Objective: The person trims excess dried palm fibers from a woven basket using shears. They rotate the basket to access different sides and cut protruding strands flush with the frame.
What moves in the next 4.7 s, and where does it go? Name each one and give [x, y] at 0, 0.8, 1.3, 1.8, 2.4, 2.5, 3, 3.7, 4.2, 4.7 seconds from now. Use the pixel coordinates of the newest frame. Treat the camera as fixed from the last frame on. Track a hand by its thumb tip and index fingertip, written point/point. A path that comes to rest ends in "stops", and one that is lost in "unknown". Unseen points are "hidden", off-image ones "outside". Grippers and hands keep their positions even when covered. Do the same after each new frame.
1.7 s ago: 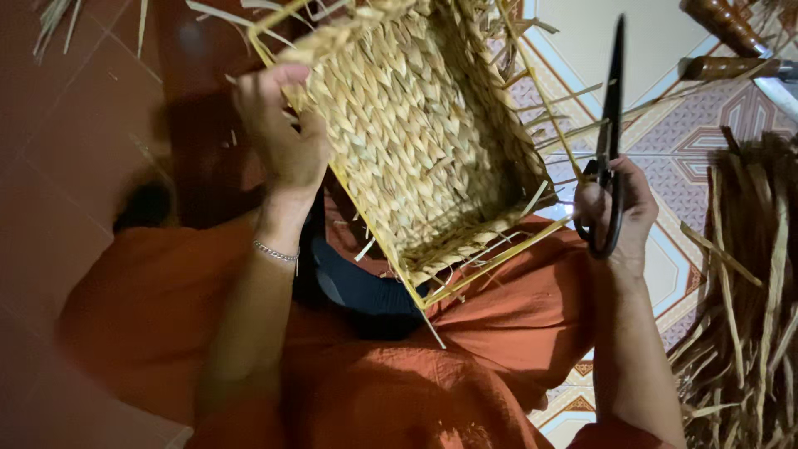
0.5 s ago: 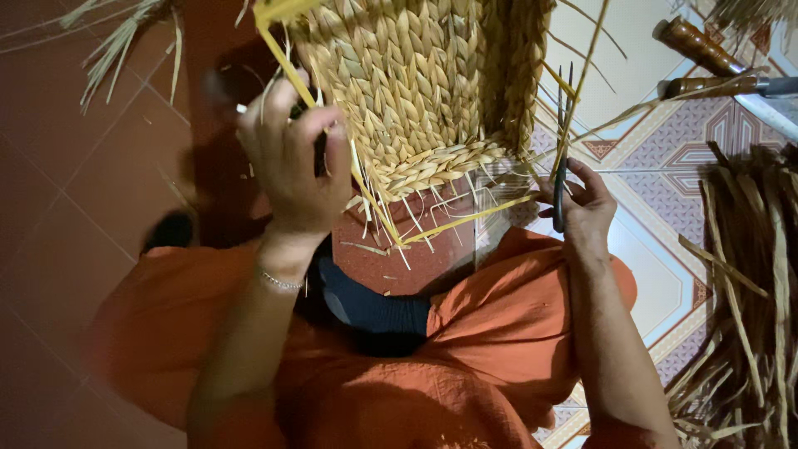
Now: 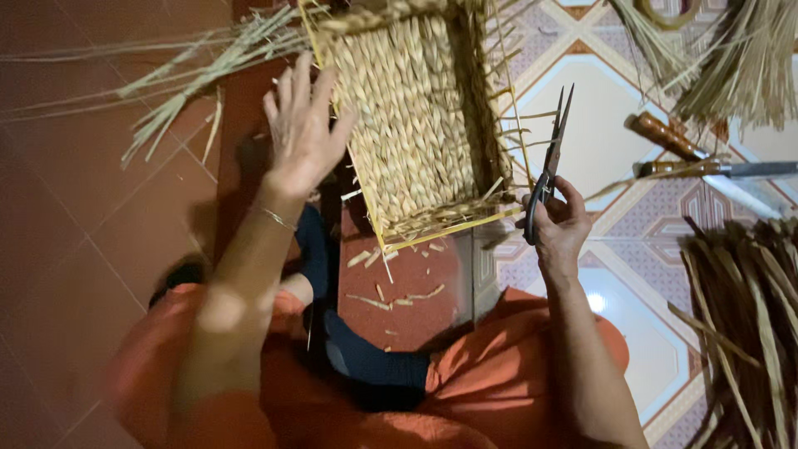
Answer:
woven palm fiber basket with yellow frame: [414, 122] [424, 119] [414, 108] [397, 117] [407, 113] [404, 120] [411, 144] [412, 156] [403, 181] [411, 193]
large black-handled shears: [546, 175] [558, 180] [549, 199] [547, 204] [520, 219] stops
left hand: [351, 109]/[328, 63] [422, 222]/[414, 210] [372, 105]/[365, 119] [285, 47]/[292, 59] [270, 134]/[286, 135] [279, 144]/[298, 145] [282, 153]/[309, 149] [264, 184]/[293, 175] [282, 186]/[299, 182] [345, 199]/[352, 183]
right hand: [533, 198]/[553, 177] [552, 197]/[576, 183] [537, 215]/[567, 198] [517, 216]/[540, 204] [502, 192]/[523, 148] [504, 195]/[529, 152] [508, 205]/[536, 159] [502, 198]/[526, 173] [536, 194]/[528, 157] [531, 185]/[540, 169]

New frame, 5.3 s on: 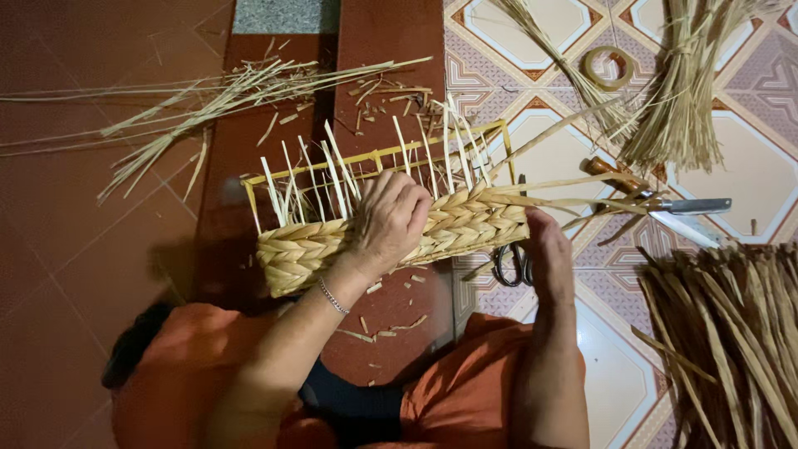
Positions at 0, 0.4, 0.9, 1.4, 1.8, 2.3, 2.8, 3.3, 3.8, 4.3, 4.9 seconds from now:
large black-handled shears: [516, 244] [524, 238] [529, 242] [545, 332] [463, 311] [458, 308] [450, 303] [448, 291] [451, 294] [453, 299] [479, 306]
left hand: [426, 198]/[422, 201] [429, 198]/[424, 202] [424, 196]/[420, 200] [420, 195]/[420, 196] [419, 211]/[425, 204] [421, 212]/[427, 210] [417, 218]/[427, 194] [408, 217]/[416, 195] [405, 211]/[414, 190] [401, 205]/[409, 190] [425, 198]/[420, 205]
right hand: [548, 227]/[531, 214] [506, 252]/[529, 252] [523, 240]/[550, 234] [554, 339]/[520, 312] [500, 316]/[437, 302] [498, 311]/[432, 309] [488, 306]/[425, 301] [486, 292]/[422, 291] [480, 296]/[430, 297] [470, 306]/[430, 301] [492, 323]/[457, 300]

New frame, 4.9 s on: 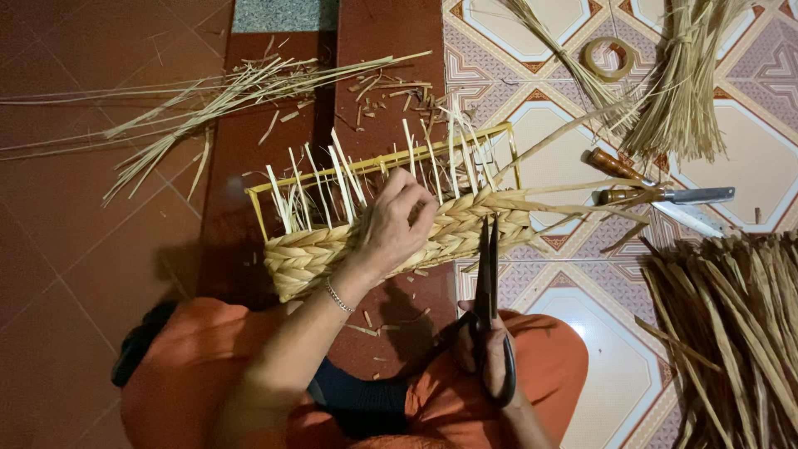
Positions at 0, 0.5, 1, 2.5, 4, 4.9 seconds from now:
woven palm fiber basket with yellow frame: [394, 227] [392, 222] [392, 219] [395, 204] [410, 182] [399, 181]
large black-handled shears: [485, 312] [477, 308] [478, 305] [478, 277] [487, 271] [487, 271]
left hand: [429, 203]/[424, 211] [448, 159]/[434, 151] [434, 130]/[438, 144] [326, 199]/[302, 172] [323, 240]/[309, 231] [281, 213]/[282, 188]
right hand: [498, 329]/[462, 305] [490, 320]/[454, 299] [487, 317]/[452, 297] [508, 280]/[453, 272] [471, 235]/[502, 199] [531, 223]/[538, 188]

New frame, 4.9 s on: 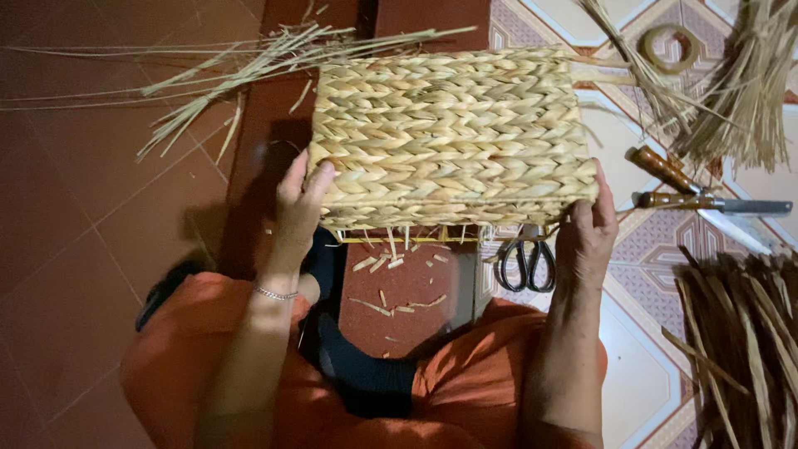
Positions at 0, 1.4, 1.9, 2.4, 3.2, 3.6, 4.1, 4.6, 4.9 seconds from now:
woven palm fiber basket with yellow frame: [449, 140] [395, 96] [425, 120] [426, 136] [414, 136] [398, 146] [396, 138] stops
large black-handled shears: [527, 242] [527, 242] [543, 229] [541, 230] [558, 259] [553, 249] [602, 253] [581, 287] [569, 272]
left hand: [327, 161]/[328, 138] [408, 171]/[413, 142] [426, 183]/[431, 163] [452, 162]/[451, 164] [456, 147]/[451, 148] [463, 158]/[456, 154] [392, 92]/[402, 95] [336, 140]/[338, 127] [327, 161]/[286, 121]
right hand: [583, 195]/[592, 162] [469, 215]/[464, 209] [516, 242]/[538, 227] [530, 250]/[562, 239] [554, 287]/[580, 222] [565, 279]/[571, 202] [593, 276]/[613, 222] [593, 307]/[581, 264] [578, 300]/[575, 255]

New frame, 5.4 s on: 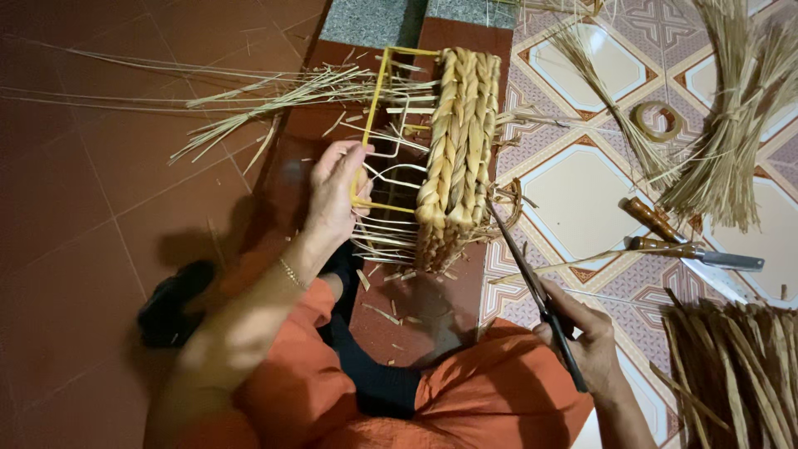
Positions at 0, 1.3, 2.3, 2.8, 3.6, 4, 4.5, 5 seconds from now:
woven palm fiber basket with yellow frame: [443, 152] [514, 176] [513, 181] [513, 181] [513, 181] [513, 181] [513, 181] [499, 174]
large black-handled shears: [542, 299] [518, 339] [430, 321] [400, 294] [414, 283] [405, 277] [544, 269] [520, 158]
left hand: [358, 149]/[368, 151] [435, 222]/[430, 217] [429, 223]/[425, 220] [425, 226]/[417, 226] [424, 226]/[419, 224] [423, 224]/[417, 225] [365, 226]/[371, 222] [401, 259]/[406, 255]
right hand: [534, 328]/[544, 282] [578, 376]/[541, 341] [514, 339]/[489, 316] [489, 314]/[467, 307] [483, 306]/[476, 278] [476, 294]/[465, 289] [546, 303]/[562, 270] [472, 213]/[509, 173]

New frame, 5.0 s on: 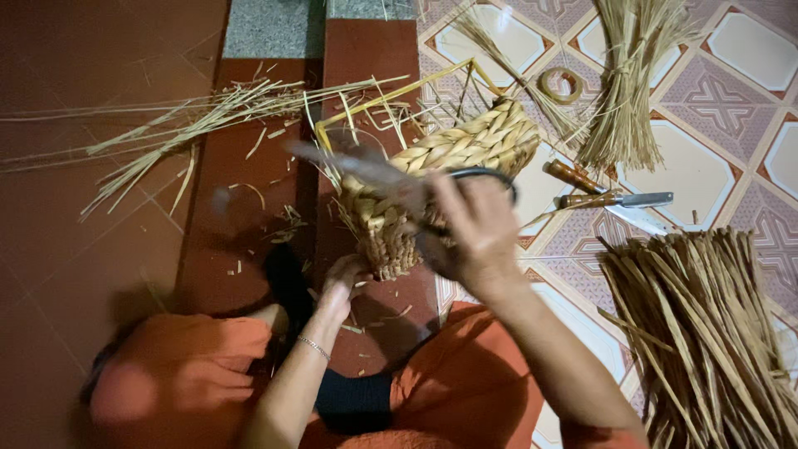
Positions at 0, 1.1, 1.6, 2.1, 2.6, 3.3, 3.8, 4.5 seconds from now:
woven palm fiber basket with yellow frame: [430, 168] [530, 183] [484, 206] [480, 226] stops
large black-handled shears: [405, 190] [707, 163] [628, 222] [612, 246] [612, 243] [533, 289] [517, 286] [504, 276]
left hand: [357, 264]/[362, 258] [407, 233]/[393, 231] [380, 231]/[367, 220] [384, 264]/[344, 224] [437, 238]/[452, 232] [439, 224]/[442, 225] [414, 239]/[443, 199] [396, 234]/[390, 211]
right hand: [409, 215]/[435, 170] [676, 182]/[707, 156] [607, 236]/[612, 223] [589, 265]/[603, 246] [592, 254]/[608, 237] [541, 317]/[553, 275] [532, 319]/[529, 269] [512, 309]/[520, 255]

